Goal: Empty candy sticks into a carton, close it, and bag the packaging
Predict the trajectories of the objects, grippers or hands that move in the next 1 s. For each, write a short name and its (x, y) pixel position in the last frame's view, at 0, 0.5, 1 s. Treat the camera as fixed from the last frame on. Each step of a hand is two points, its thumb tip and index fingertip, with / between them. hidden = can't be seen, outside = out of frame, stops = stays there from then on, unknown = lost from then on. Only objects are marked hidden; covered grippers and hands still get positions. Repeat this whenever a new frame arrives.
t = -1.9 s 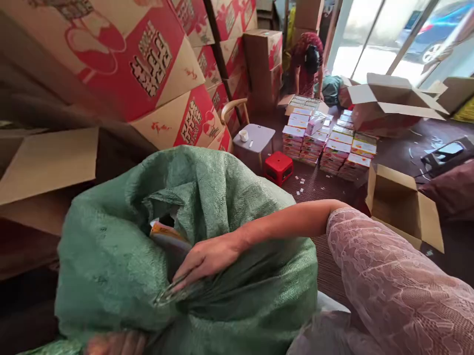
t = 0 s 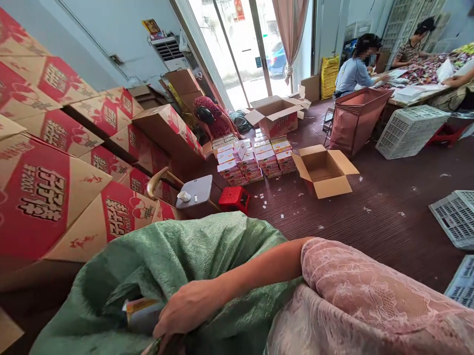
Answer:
green woven sack: (174, 286) (172, 304) (171, 335)
right hand: (156, 342)/(167, 343) (148, 341)/(153, 336) outside

